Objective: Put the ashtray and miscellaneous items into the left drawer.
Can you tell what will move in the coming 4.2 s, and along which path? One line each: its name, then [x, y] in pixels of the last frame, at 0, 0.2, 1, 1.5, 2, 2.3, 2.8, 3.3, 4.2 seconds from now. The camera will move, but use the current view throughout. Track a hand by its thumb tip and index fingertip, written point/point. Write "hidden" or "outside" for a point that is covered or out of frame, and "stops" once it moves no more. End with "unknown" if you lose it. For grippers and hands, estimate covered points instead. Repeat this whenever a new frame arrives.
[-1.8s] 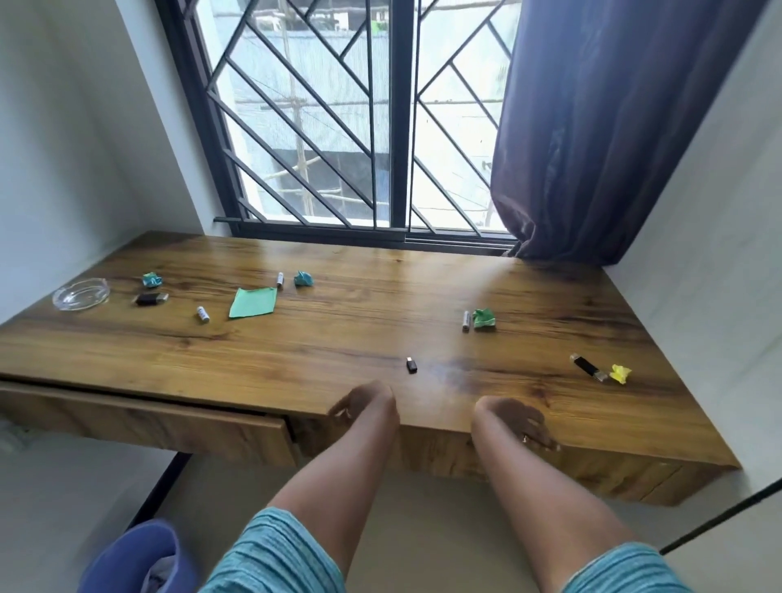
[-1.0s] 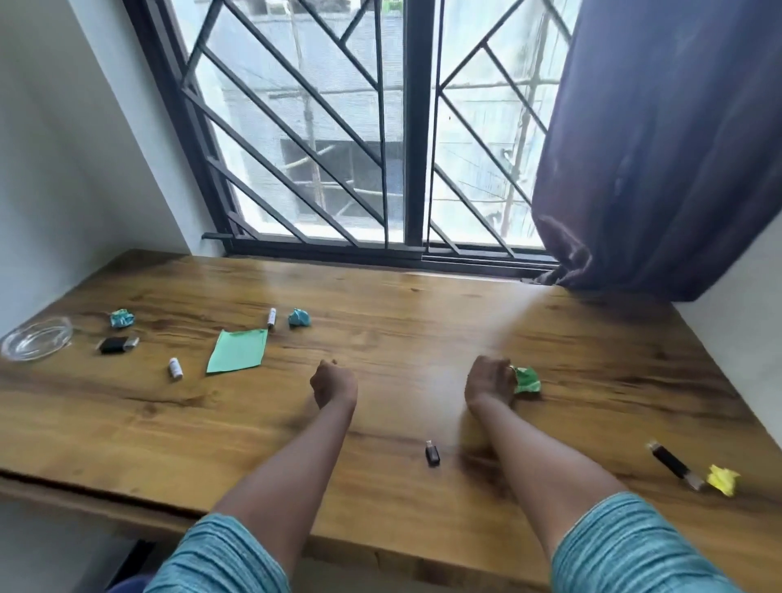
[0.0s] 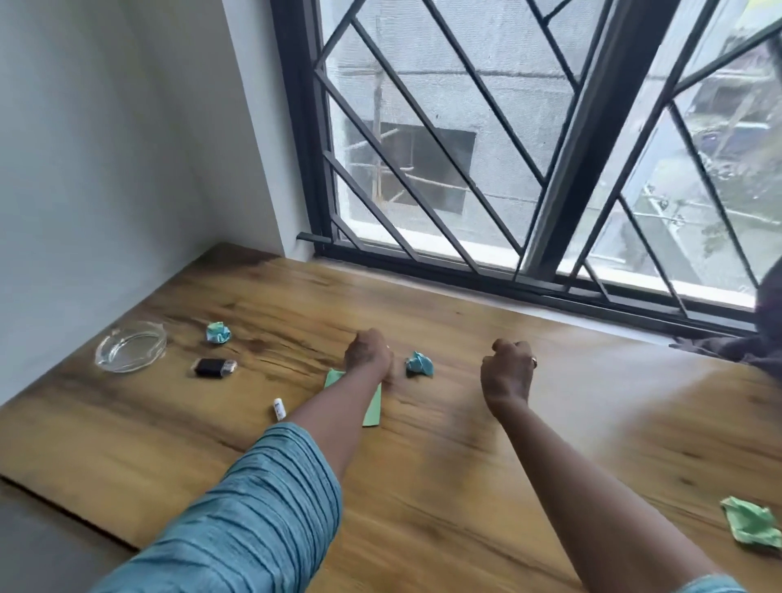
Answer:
white battery: hidden hidden [220, 334] [133, 328] [135, 336] [135, 340] [136, 347] stops
white battery: hidden hidden [146, 372] hidden hidden hidden [127, 350] stops
white battery: [280, 410] [280, 410] [280, 410] [280, 410] [280, 410] [280, 410] [280, 410] [185, 365] hidden
left hand: [385, 349]/[376, 352] [387, 346]/[374, 345] [134, 361]/[122, 362] [116, 340]/[111, 340] [93, 334]/[103, 341] [122, 325]/[127, 336] [259, 375]/[268, 381] [162, 369]/[181, 369] [78, 352]/[92, 347]
right hand: [503, 358]/[498, 351] [483, 357]/[481, 347] [218, 340]/[214, 331] [134, 331]/[130, 323] [133, 337]/[130, 342] [174, 322]/[166, 329] [272, 404]/[275, 401] [190, 349]/[197, 353] [122, 342]/[123, 339]

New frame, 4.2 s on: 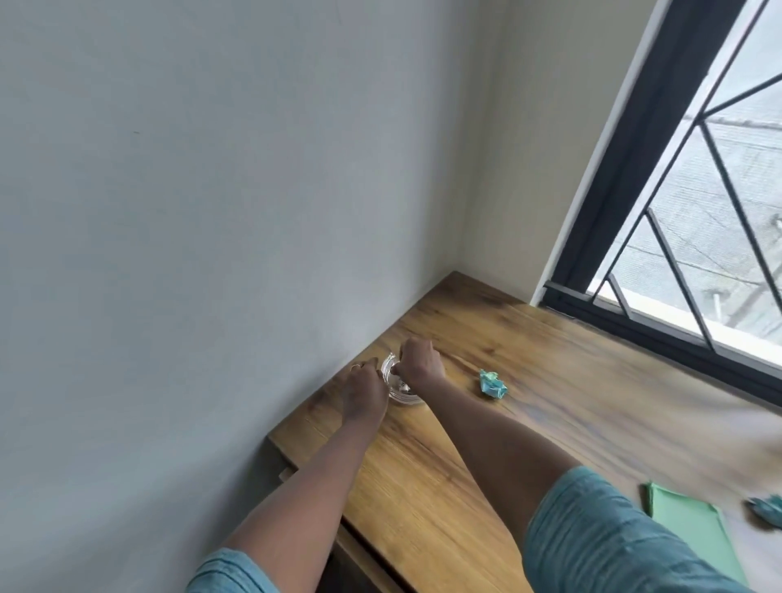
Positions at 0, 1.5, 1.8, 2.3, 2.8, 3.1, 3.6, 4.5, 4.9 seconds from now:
white battery: hidden [418, 431] [418, 431] hidden hidden hidden hidden [402, 391] [400, 401]
wooden drawer: [360, 562] outside outside outside outside outside outside stops
left hand: [374, 372]/[378, 368] outside outside outside outside outside outside [386, 371]/[381, 374] [388, 389]/[381, 380]
right hand: [403, 369]/[401, 365] outside outside outside outside unknown

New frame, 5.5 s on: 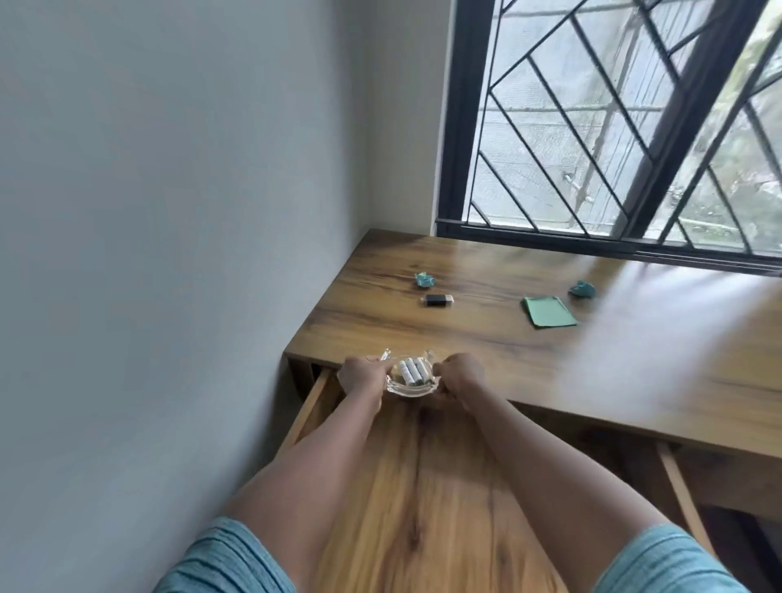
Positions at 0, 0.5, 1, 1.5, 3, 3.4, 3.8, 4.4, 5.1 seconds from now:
clear glass ashtray: [412, 374] outside outside outside outside stops
white battery: [413, 370] outside outside outside hidden hidden hidden hidden hidden
white battery: [406, 373] outside outside outside hidden hidden hidden hidden hidden
white battery: [423, 369] outside outside outside hidden hidden hidden hidden hidden
left hand: [397, 361]/[386, 362] outside outside outside outside outside outside outside [549, 319]/[528, 310]
right hand: [436, 373]/[437, 379] outside outside outside outside outside outside outside [627, 329]/[604, 305]

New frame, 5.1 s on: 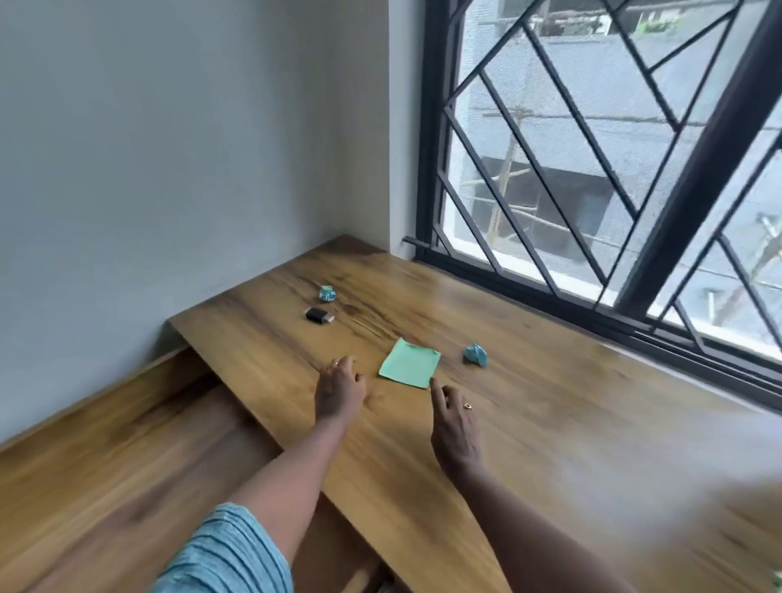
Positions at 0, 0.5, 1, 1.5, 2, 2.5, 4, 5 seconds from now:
slim black USB stick: hidden hidden hidden hidden hidden [173, 577] outside outside
wide black USB adapter: [319, 315] [321, 316] [320, 323] [274, 366] [159, 506] [57, 588] hidden outside
left hand: [358, 370]/[352, 353] [317, 323]/[328, 304] [310, 330]/[320, 311] [255, 391]/[266, 360] [157, 537]/[163, 504] outside/[66, 588] outside/[93, 580] outside
right hand: [442, 415]/[432, 377] [405, 403]/[398, 363] [403, 393]/[395, 364] [380, 479]/[364, 437] outside/[282, 569] outside/[173, 549] outside outside

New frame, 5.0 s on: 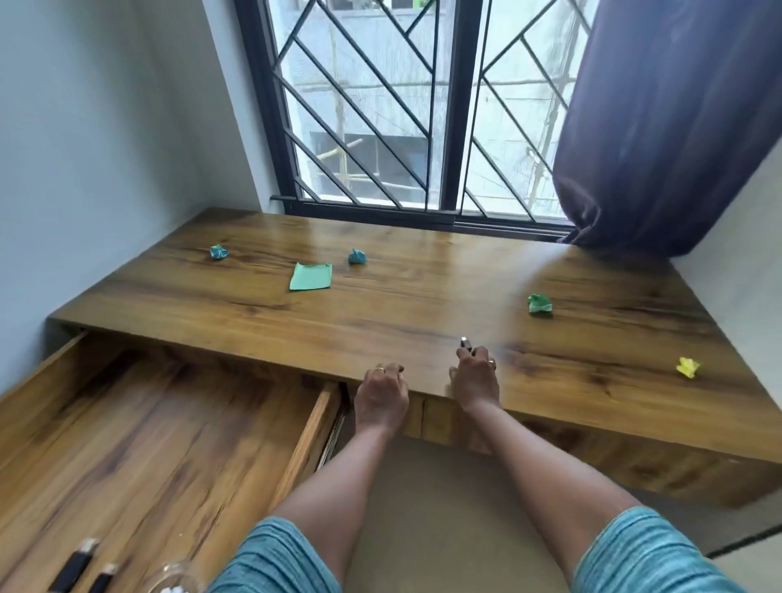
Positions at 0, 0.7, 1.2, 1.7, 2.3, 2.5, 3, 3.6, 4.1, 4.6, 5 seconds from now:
tiny black USB adapter: [466, 346] hidden hidden hidden [31, 563] stops
green sticky note pad: [310, 276] [310, 276] [310, 276] [310, 276] [310, 276] [310, 276] [310, 276] [310, 276] [311, 275] [311, 279] [302, 330]
left hand: [400, 372]/[399, 362] [350, 373]/[353, 363] [120, 444]/[135, 432] outside [1, 510]/[9, 509] outside/[2, 516] [196, 462]/[200, 460] [282, 333]/[278, 326] [292, 277]/[279, 277] [294, 278]/[290, 278] [282, 340]/[274, 332]
right hand: [459, 365]/[460, 352] [436, 357]/[428, 356] [179, 450]/[179, 460] [24, 555]/[35, 555] [36, 548]/[37, 543] [82, 519]/[83, 516] [266, 466]/[265, 466] [359, 320]/[361, 310] [325, 272]/[331, 263] [334, 280]/[340, 276] [328, 336]/[327, 329]

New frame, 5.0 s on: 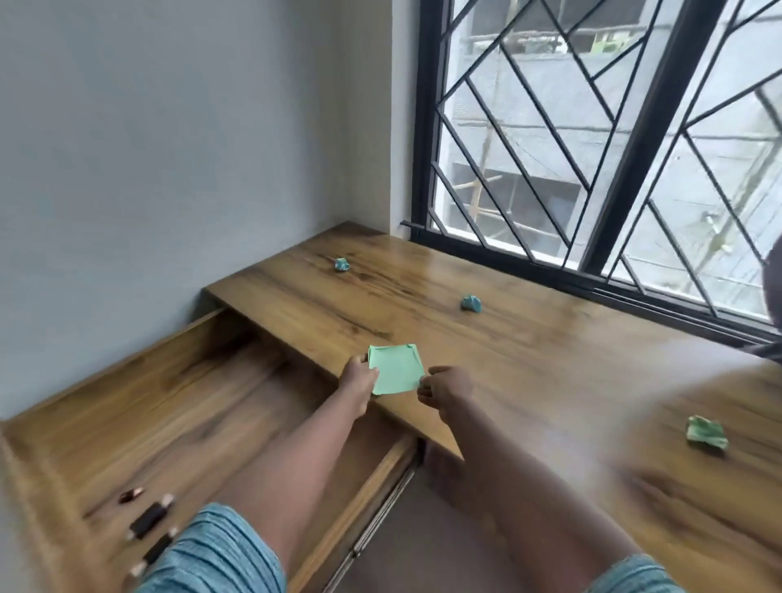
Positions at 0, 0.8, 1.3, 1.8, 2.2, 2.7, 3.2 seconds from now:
green sticky note pad: [396, 368] [149, 471] [116, 455] [107, 454] [88, 454] stops
wooden drawer: [195, 459] [195, 459] [195, 459] [195, 459] [195, 459] [195, 459] [146, 493]
left hand: [374, 373]/[369, 361] [118, 486]/[112, 463] [79, 456]/[86, 450] [65, 452]/[77, 448] [41, 447]/[47, 426] [25, 516]/[32, 517] [64, 507]/[64, 507]
right hand: [420, 385]/[422, 376] [203, 465]/[195, 459] [148, 447]/[153, 441] [144, 449]/[150, 443] [138, 456]/[141, 449] [48, 544]/[77, 534] outside/[78, 563]

